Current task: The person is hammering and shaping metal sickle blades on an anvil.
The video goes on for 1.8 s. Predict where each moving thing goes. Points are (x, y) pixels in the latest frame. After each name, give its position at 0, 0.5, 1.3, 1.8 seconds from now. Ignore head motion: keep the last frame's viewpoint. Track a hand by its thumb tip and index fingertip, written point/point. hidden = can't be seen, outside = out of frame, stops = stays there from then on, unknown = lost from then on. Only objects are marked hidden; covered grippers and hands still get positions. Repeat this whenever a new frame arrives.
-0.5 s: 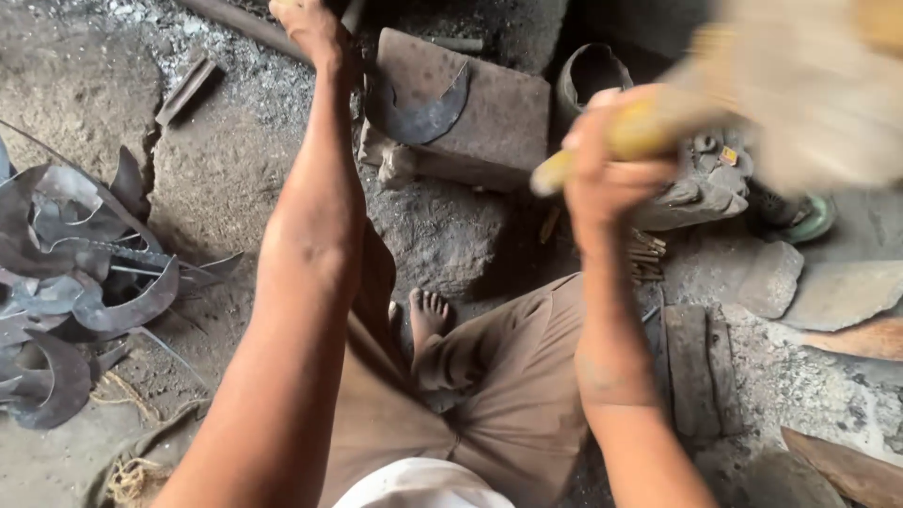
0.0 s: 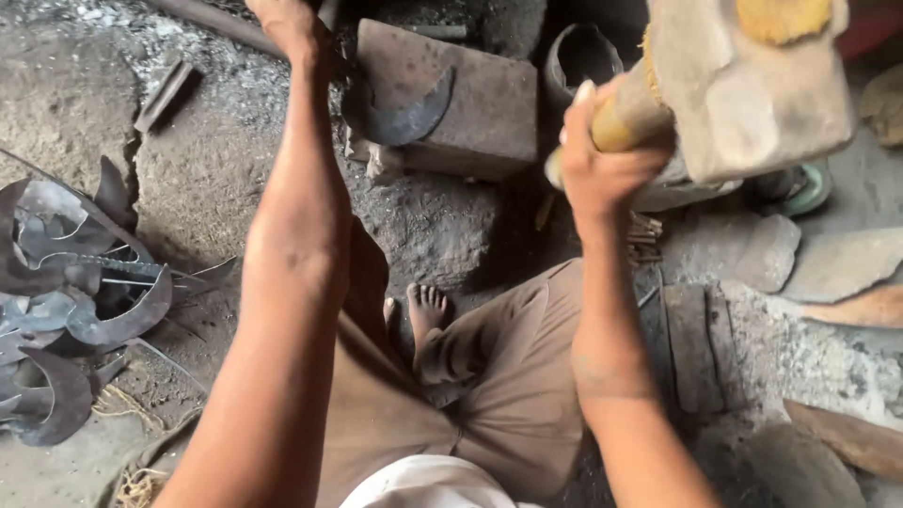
hammer with yellow wooden handle: (674, 92) (733, 106) (492, 129) (488, 124)
right hand: (564, 106)/(564, 120) (590, 116)/(600, 127) (496, 155)/(515, 154) (486, 149)/(505, 142)

